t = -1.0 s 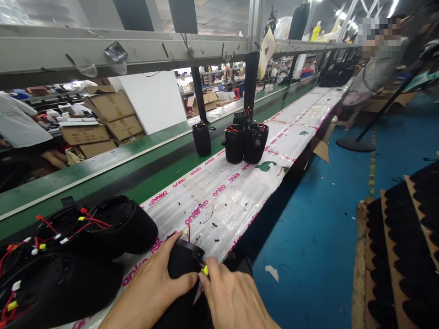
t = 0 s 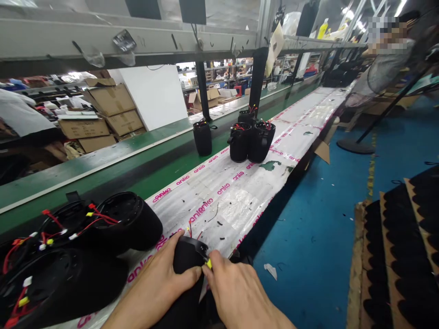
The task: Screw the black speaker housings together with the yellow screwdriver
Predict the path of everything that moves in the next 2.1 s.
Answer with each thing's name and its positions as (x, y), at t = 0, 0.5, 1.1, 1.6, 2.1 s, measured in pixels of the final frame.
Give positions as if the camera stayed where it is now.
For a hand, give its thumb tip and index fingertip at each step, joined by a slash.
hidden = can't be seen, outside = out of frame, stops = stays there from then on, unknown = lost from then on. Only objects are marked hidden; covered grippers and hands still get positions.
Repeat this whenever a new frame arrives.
right hand: (213, 269)/(210, 266) (211, 269)/(211, 272) (212, 271)/(213, 276) (215, 270)/(215, 272) (228, 275)/(216, 261)

